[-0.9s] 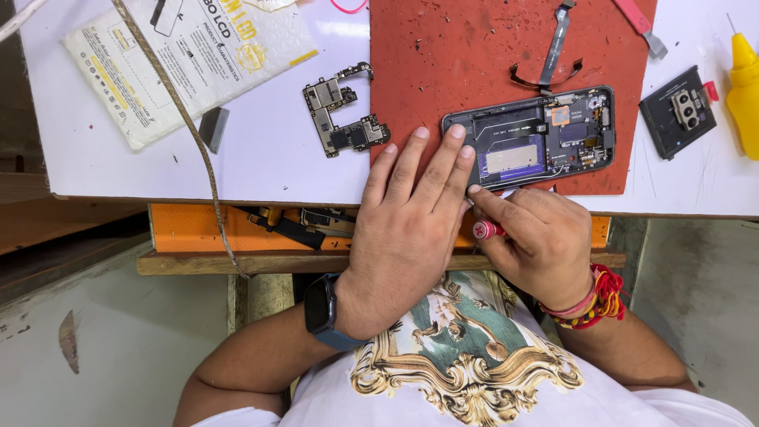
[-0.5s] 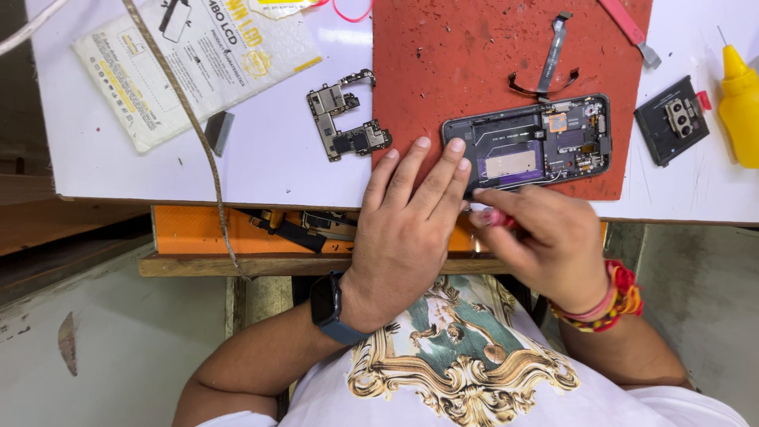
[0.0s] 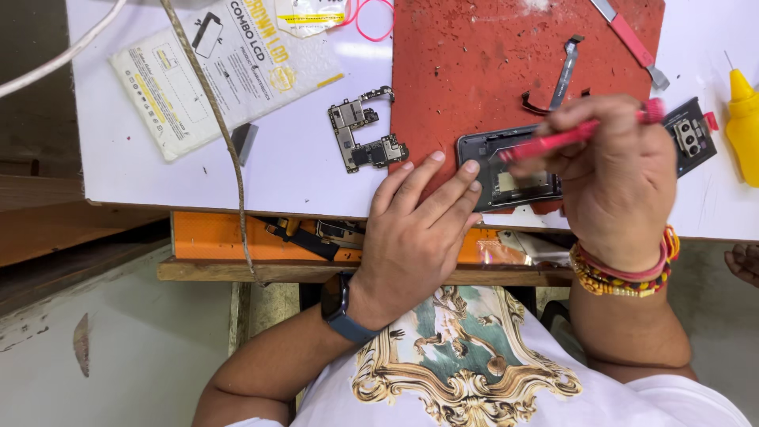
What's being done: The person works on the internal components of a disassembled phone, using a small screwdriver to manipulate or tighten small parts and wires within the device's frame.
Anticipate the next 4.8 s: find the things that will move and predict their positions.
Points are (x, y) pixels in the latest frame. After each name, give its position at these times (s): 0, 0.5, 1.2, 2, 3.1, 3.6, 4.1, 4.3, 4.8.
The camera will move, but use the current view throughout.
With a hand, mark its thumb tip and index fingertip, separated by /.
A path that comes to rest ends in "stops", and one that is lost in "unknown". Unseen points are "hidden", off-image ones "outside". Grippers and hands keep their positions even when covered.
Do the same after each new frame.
small red screwdriver: (567, 138) (528, 94) (497, 108) (527, 132) (485, 147) (489, 140) (506, 123) (495, 131) (490, 113)
right hand: (629, 113)/(572, 134) (518, 93)/(520, 91) (492, 120)/(491, 109) (509, 133)/(508, 122) (479, 156)/(475, 137) (482, 154)/(487, 136) (487, 139)/(486, 122) (488, 143)/(486, 123) (476, 127)/(482, 112)

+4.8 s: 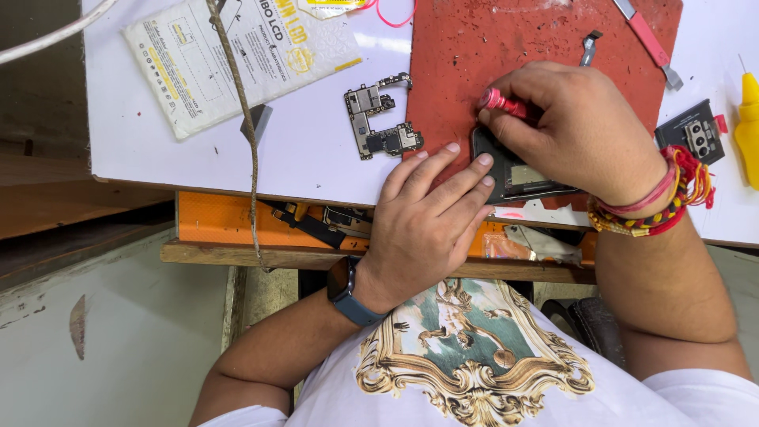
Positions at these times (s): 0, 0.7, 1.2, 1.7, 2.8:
small red screwdriver: (505, 104) (492, 109) (489, 110) (499, 105) (508, 148)
right hand: (491, 118)/(497, 104) (487, 121)/(497, 108) (492, 121)/(491, 100) (494, 116)/(501, 101) (504, 159)/(493, 131)

